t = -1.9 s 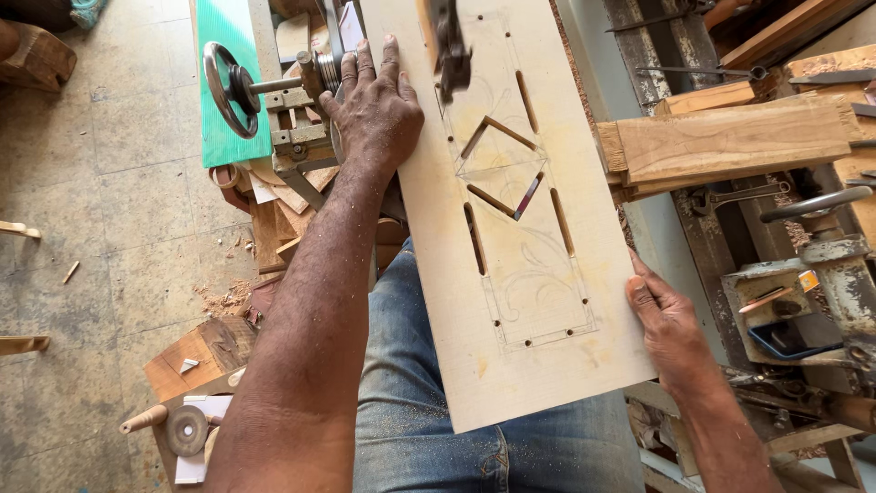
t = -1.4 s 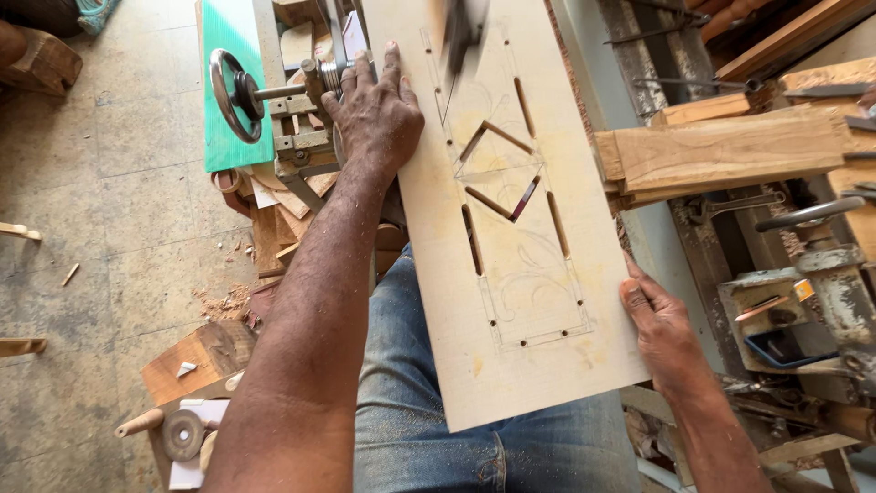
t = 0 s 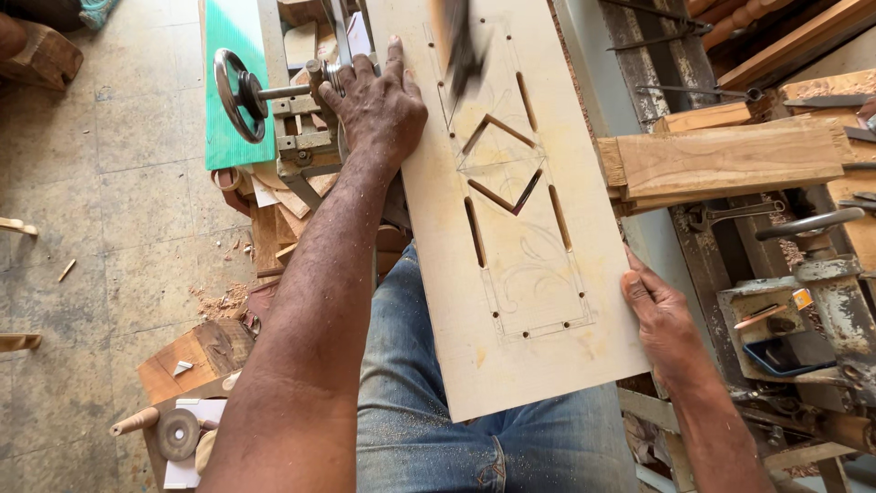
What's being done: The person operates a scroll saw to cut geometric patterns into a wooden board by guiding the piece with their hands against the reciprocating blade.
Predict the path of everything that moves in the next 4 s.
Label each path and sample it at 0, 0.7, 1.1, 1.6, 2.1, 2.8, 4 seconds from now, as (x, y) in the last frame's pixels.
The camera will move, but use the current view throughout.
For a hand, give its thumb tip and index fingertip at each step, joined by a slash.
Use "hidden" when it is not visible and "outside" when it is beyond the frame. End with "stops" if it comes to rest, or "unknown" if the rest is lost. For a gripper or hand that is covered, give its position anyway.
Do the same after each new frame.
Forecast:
pale wooden board with cut pattern: (500, 167) (503, 167) (505, 172) (495, 179) (497, 185) (501, 214) (476, 249)
left hand: (405, 78)/(388, 41) (408, 76)/(395, 39) (414, 74)/(403, 35) (420, 68)/(418, 29) (423, 76)/(420, 39) (421, 127)/(411, 87) (408, 112)/(397, 89)
right hand: (625, 274)/(611, 248) (626, 283)/(613, 257) (621, 293)/(607, 268) (595, 325)/(587, 294) (598, 324)/(592, 291) (614, 351)/(606, 311) (563, 406)/(564, 364)

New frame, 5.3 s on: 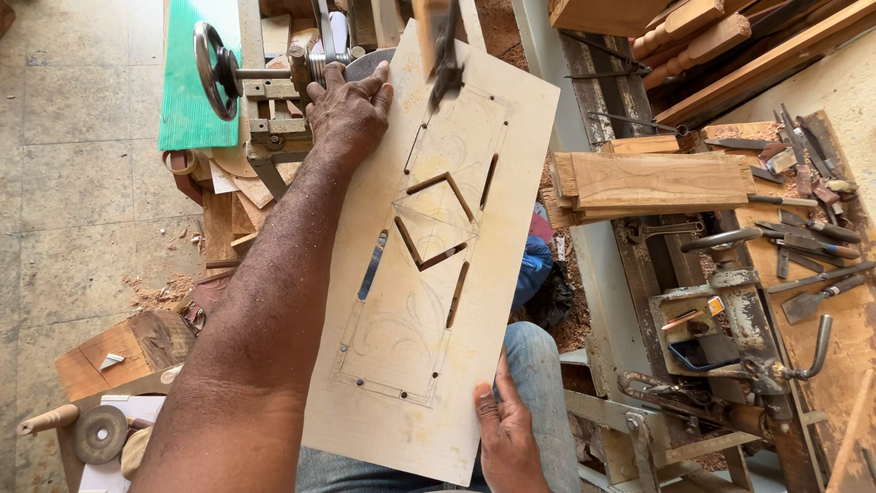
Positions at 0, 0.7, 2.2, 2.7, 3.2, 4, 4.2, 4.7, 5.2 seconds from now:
pale wooden board with cut pattern: (435, 226) (464, 218) (440, 224) (465, 217) (472, 214) (481, 206) (481, 204) stops
left hand: (391, 90)/(385, 71) (388, 96)/(378, 75) (380, 95)/(374, 76) (381, 105)/(373, 78) (384, 116)/(372, 89) (390, 117)/(375, 89) (391, 114)/(375, 87) (388, 110)/(368, 82) (389, 105)/(368, 77)
right hand: (479, 384)/(494, 345) (544, 354)/(542, 323) (494, 386)/(505, 349) (558, 349)/(546, 331) (577, 331)/(561, 317) (591, 315)/(578, 299) (592, 313)/(576, 294) (590, 312)/(576, 296) (590, 305)/(575, 289)

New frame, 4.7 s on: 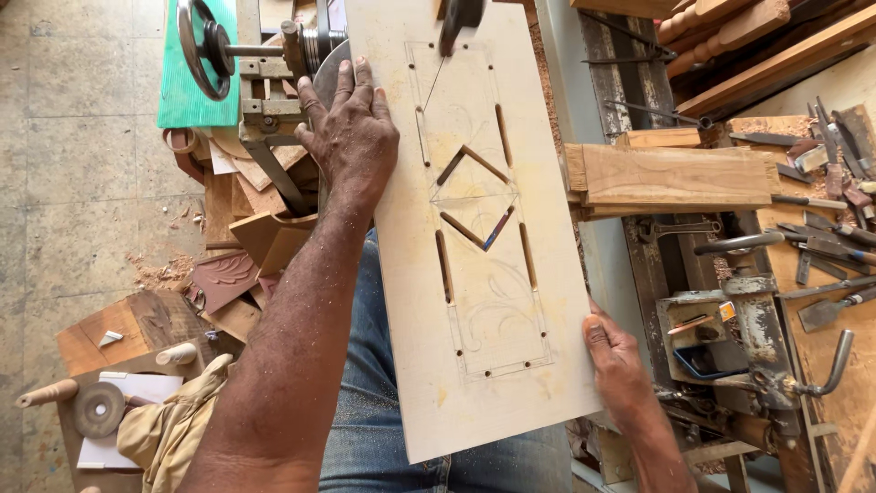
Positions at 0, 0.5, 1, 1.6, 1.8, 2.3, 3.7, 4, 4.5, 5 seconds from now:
pale wooden board with cut pattern: (474, 200) (476, 194) (475, 192) (474, 188) (475, 188) (472, 183) (472, 175) stops
left hand: (381, 94)/(360, 61) (382, 88)/(361, 55) (381, 86)/(360, 52) (378, 81)/(357, 47) (381, 79)/(359, 47) (378, 75)/(356, 42) (376, 68)/(357, 36) (375, 66)/(357, 32) (373, 63)/(355, 29) (371, 58)/(356, 28)
right hand: (589, 319)/(576, 300) (590, 313)/(575, 293) (591, 314)/(574, 300) (589, 306)/(574, 288) (590, 306)/(576, 289) (590, 302)/(576, 286) (587, 295)/(573, 278) (584, 293)/(570, 276) stops

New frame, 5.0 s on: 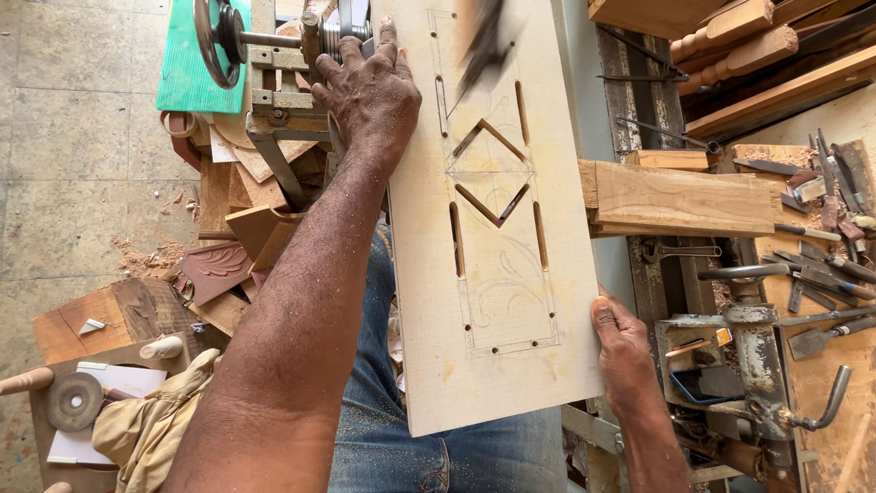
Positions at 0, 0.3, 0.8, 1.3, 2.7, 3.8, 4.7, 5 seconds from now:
pale wooden board with cut pattern: (489, 175) (489, 172) (491, 169) (488, 170) (487, 157) (489, 143) (492, 127) (479, 130)
left hand: (399, 58)/(385, 26) (398, 54)/(386, 26) (396, 51)/(386, 22) (394, 51)/(385, 25) (384, 57)/(367, 23) (367, 64)/(346, 26) (360, 73)/(329, 38) (374, 99)/(379, 69)
right hand: (599, 300)/(582, 284) (599, 298)/(584, 283) (600, 291)/(583, 274) (596, 294)/(582, 279) (606, 262)/(598, 263) (627, 210)/(615, 234) (635, 163)/(623, 179) (623, 168)/(613, 202)

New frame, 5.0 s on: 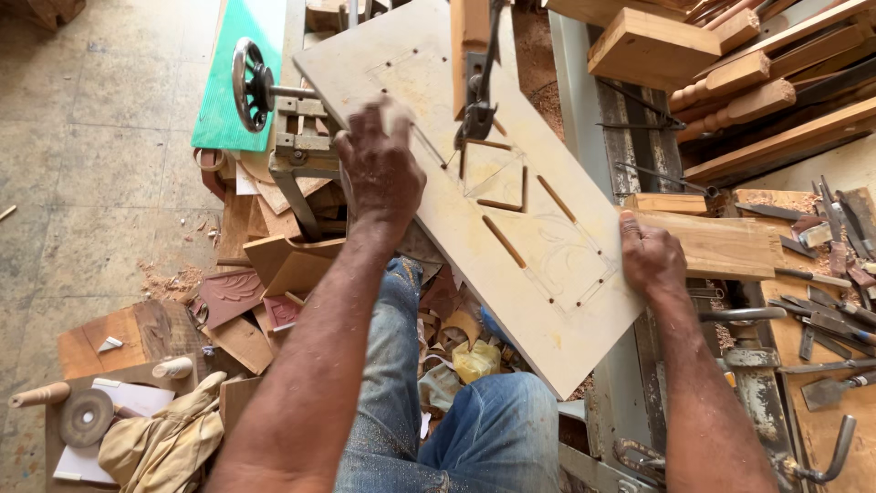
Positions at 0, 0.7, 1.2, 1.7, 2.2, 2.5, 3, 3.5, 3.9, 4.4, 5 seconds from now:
pale wooden board with cut pattern: (491, 177) (516, 171) (512, 174) (507, 200) (507, 200) (507, 200) (507, 200) (507, 200) (507, 200) (507, 200) (502, 211)
wooden saw arm with metal blade clamp: (476, 110) (476, 110) (476, 110) (476, 110) (476, 110) (476, 110) (476, 110) (476, 63) (484, 17) outside outside
small wooden offcut strip: hidden hidden (250, 158) hidden hidden hidden hidden (336, 287) stops
left hand: (396, 146)/(402, 120) (400, 155)/(403, 110) (286, 148)/(276, 158) (316, 269)/(286, 243) (229, 368)/(210, 348) (260, 326)/(242, 303) (469, 136)/(458, 106) (475, 137)/(475, 136) (472, 136)/(479, 128) (465, 129)/(463, 147) (392, 159)/(389, 135)
right hand: (631, 215)/(623, 248) (620, 225)/(601, 257) (639, 239)/(620, 277) (616, 274)/(585, 287) (527, 274)/(506, 275) (532, 291)/(516, 285) (811, 270)/(780, 248) outside (458, 132)/(469, 90) (617, 4)/(565, 12) (588, 246)/(559, 266)

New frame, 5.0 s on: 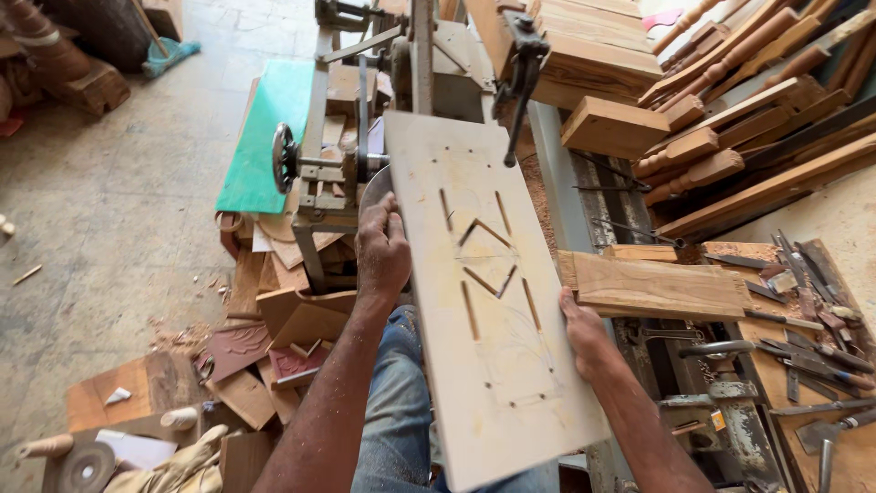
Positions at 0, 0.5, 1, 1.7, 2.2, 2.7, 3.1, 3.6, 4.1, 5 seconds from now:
pale wooden board with cut pattern: (489, 263) (530, 304) (529, 333) (512, 346) (476, 344) stops
wooden saw arm with metal blade clamp: (524, 48) (524, 48) (524, 48) (524, 48) (495, 92) (474, 122) (462, 140) (459, 130) (464, 156) (472, 169)
left hand: (394, 216)/(392, 198) (446, 213)/(450, 205) (450, 211)/(450, 205) (330, 204)/(334, 203) (449, 194)/(442, 170) (452, 210)/(438, 160) (449, 203)/(449, 193) (448, 201)/(450, 188) (448, 205)/(454, 195) (421, 184)/(418, 137)
right hand: (566, 292)/(543, 312) (555, 367)/(512, 400) (570, 395)/(527, 419) (583, 373)/(554, 391) (568, 353)/(550, 383) unknown

